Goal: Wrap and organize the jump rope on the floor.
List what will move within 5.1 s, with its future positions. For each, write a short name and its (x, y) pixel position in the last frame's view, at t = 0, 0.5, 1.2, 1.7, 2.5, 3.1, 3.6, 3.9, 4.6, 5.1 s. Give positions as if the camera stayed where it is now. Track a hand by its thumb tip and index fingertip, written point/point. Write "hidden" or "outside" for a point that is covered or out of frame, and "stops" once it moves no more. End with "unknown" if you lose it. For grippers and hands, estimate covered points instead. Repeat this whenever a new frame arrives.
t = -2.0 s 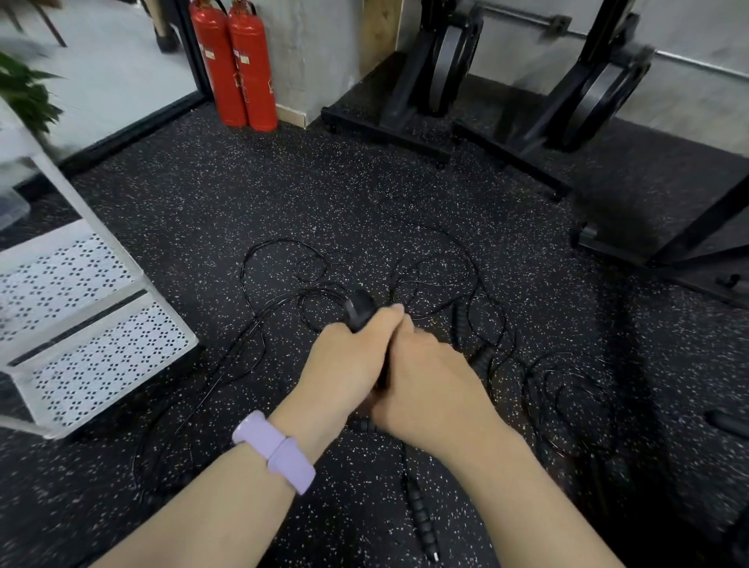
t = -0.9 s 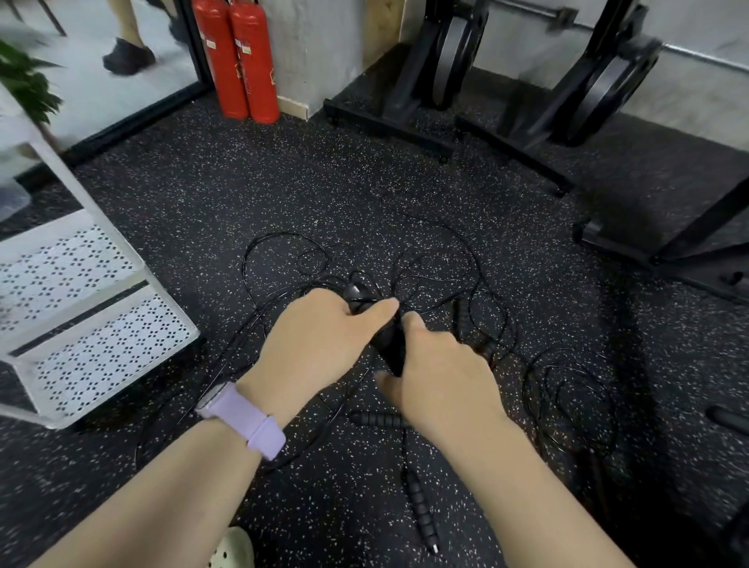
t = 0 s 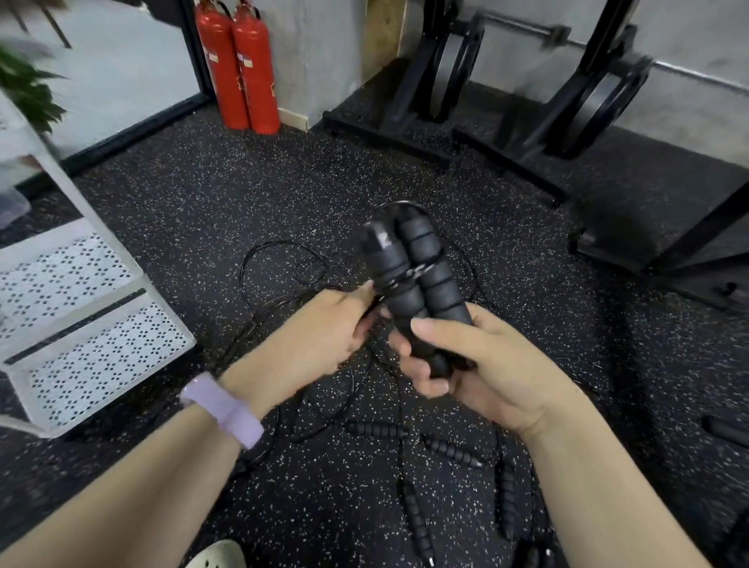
black jump rope with foam handles: (419, 287) (478, 283) (386, 412) (472, 257) (391, 412) (479, 249) (492, 286) (412, 375) (411, 333) (494, 270)
left hand: (373, 284)/(363, 335) (377, 290)/(357, 325) (396, 328)/(361, 339) (368, 281)/(353, 333) (405, 335)/(367, 363) (381, 281)/(368, 336) (385, 307)/(358, 325) (412, 334)/(386, 338) (373, 323)/(377, 325) (368, 304)/(344, 331)
right hand: (403, 335)/(384, 321) (482, 264)/(473, 297) (400, 348)/(410, 397) (501, 257)/(449, 268) (395, 366)/(427, 393) (491, 253)/(448, 264) (523, 273)/(491, 291) (411, 327)/(427, 366) (441, 282)/(412, 335) (531, 275)/(497, 287)

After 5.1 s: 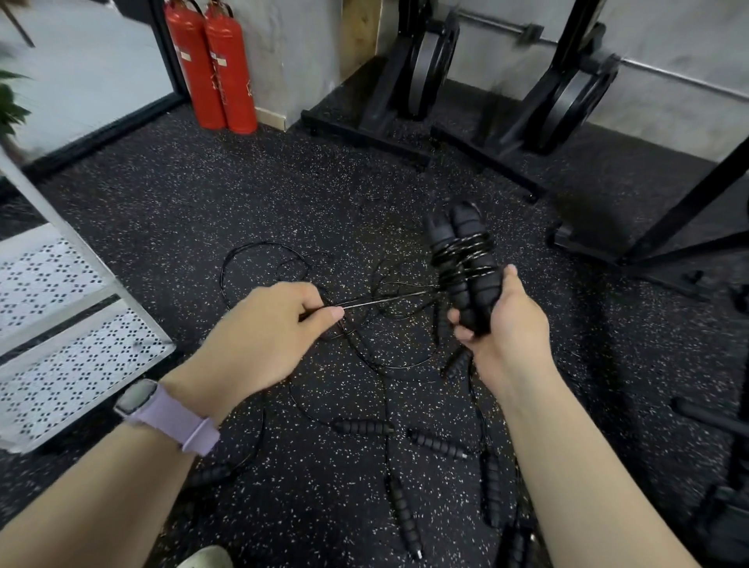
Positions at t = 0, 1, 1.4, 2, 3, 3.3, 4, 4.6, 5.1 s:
black jump rope with foam handles: (465, 263) (389, 334) (456, 266) (388, 370) (417, 271) (415, 263) (406, 336) (364, 322) (370, 312)
left hand: (342, 301)/(319, 329) (344, 331)/(366, 318) (354, 327)/(325, 351) (335, 300)/(347, 314) (342, 289)/(371, 301) (378, 326)/(381, 319) (373, 347)/(379, 339) (328, 292)/(356, 306) (330, 290)/(352, 300)
right hand: (502, 267)/(470, 280) (399, 302)/(399, 334) (480, 277)/(456, 273) (398, 332)/(423, 360) (440, 271)/(423, 296) (450, 246)/(395, 277) (402, 302)/(381, 322) (372, 287)/(344, 304) (338, 343)/(357, 283)

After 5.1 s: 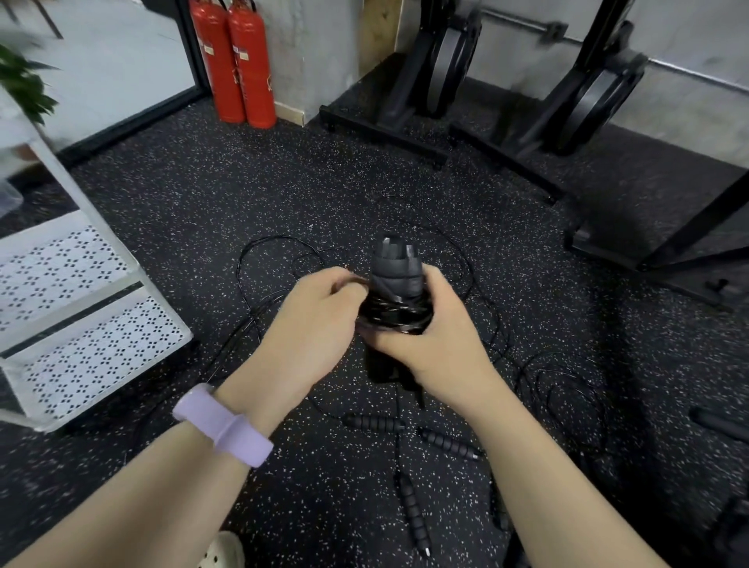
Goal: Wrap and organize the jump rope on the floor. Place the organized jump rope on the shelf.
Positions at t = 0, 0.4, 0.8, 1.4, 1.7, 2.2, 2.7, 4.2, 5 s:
black jump rope with foam handles: (396, 307) (395, 312) (403, 301) (414, 292) (394, 296) (379, 307) (417, 296) (53, 307) (21, 269)
left hand: (357, 284)/(378, 294) (347, 265)/(355, 293) (344, 261)/(347, 293) (373, 293)/(382, 303) (346, 256)/(368, 292) (311, 233)/(373, 272) (442, 356)/(407, 279) (7, 352)/(5, 357) (7, 288)/(2, 307)
right hand: (362, 337)/(383, 278) (373, 352)/(382, 293) (384, 345)/(397, 270) (382, 329)/(412, 257) (350, 334)/(380, 264) (372, 276)/(383, 244) (456, 253)/(405, 261) (26, 290)/outside (10, 274)/(6, 283)

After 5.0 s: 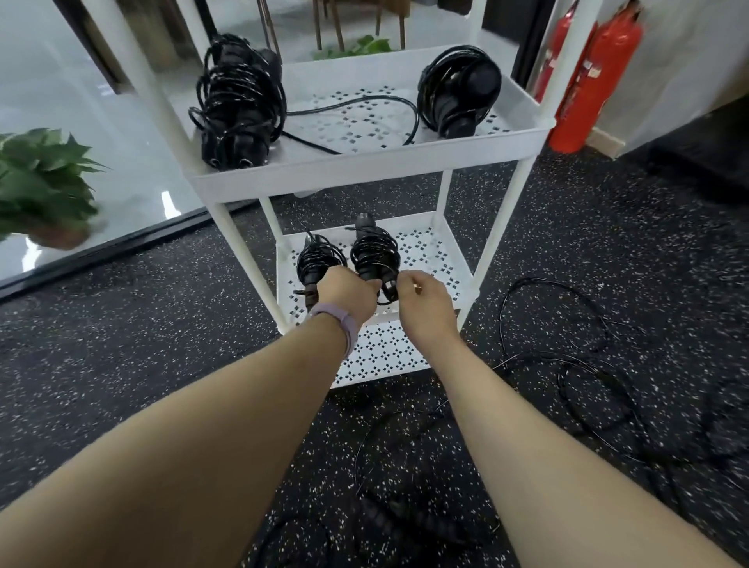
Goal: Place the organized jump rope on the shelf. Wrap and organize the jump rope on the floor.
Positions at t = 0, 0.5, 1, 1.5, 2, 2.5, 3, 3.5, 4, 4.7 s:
black jump rope with foam handles: (374, 253) (371, 263) (368, 260) hidden hidden hidden (369, 273) stops
black jump rope with foam handles: (410, 523) (410, 523) (410, 523) (410, 523) (434, 529) (444, 496) (498, 469) (685, 456) outside outside
left hand: (381, 278)/(369, 292) (375, 291)/(361, 300) (388, 305)/(377, 310) (440, 473)/(438, 468) (427, 550)/(449, 502) (451, 519)/(443, 493) (531, 493)/(506, 455) outside/(690, 456) outside outside
right hand: (403, 273)/(391, 278) (398, 285)/(393, 305) (480, 345)/(466, 337) (531, 507)/(513, 503) (470, 523)/(460, 528) (466, 523)/(459, 542) (525, 477)/(514, 493) outside outside outside

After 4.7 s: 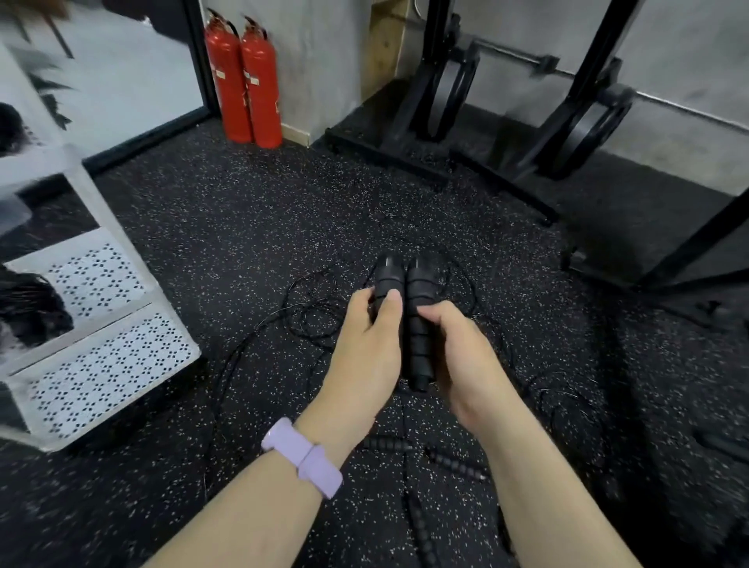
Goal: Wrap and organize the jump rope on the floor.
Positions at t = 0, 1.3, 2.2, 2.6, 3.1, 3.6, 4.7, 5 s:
black jump rope with foam handles: (408, 314) (489, 369) (471, 348) (446, 334) (404, 385) (387, 439) (385, 386) (391, 410)
left hand: (393, 282)/(399, 284) (407, 296)/(409, 345) (395, 277)/(381, 312) (411, 312)/(400, 321) (396, 369)/(370, 377) (439, 375)/(399, 394) (404, 353)/(354, 350) (418, 343)/(356, 351)
right hand: (418, 304)/(391, 315) (484, 367)/(447, 368) (492, 362)/(434, 332) (442, 355)/(437, 333) (411, 411)/(415, 390) (413, 480)/(403, 469) (409, 416)/(391, 389) (408, 455)/(395, 429)

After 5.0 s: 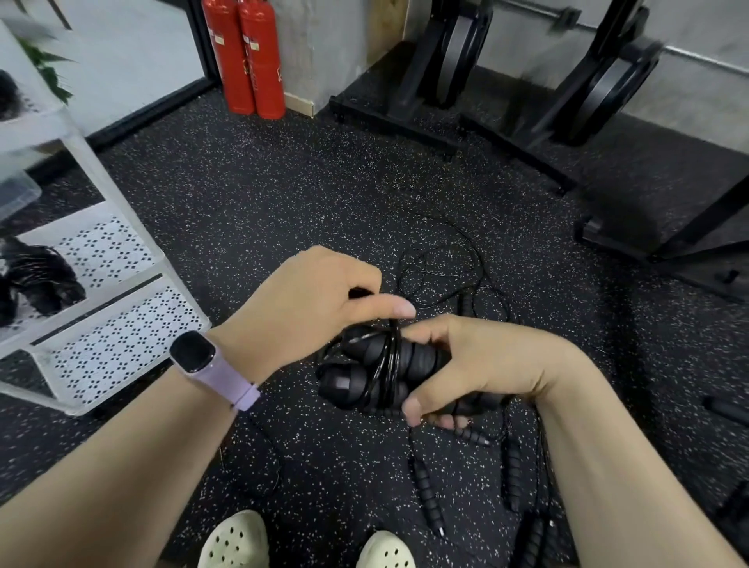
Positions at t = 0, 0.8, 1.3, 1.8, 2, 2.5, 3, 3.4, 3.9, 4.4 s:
black jump rope with foam handles: (392, 372) (425, 225) (408, 221) (377, 302) (379, 342) (425, 249) (485, 210) (412, 306) (374, 325) (481, 211)
left hand: (416, 301)/(355, 312) (354, 244)/(344, 266) (359, 242)/(339, 258) (370, 276)/(327, 278) (378, 296)/(311, 283) (362, 239)/(366, 278) (392, 239)/(356, 271) (408, 302)/(360, 301) (388, 244)/(360, 305) (378, 256)/(347, 296)
right hand: (406, 412)/(394, 388) (434, 228)/(394, 214) (404, 243)/(425, 246) (383, 265)/(397, 312) (393, 289)/(406, 343) (458, 226)/(410, 249) (527, 208)/(483, 227) (412, 272)/(429, 315) (404, 260)/(397, 320) (511, 222)/(482, 218)

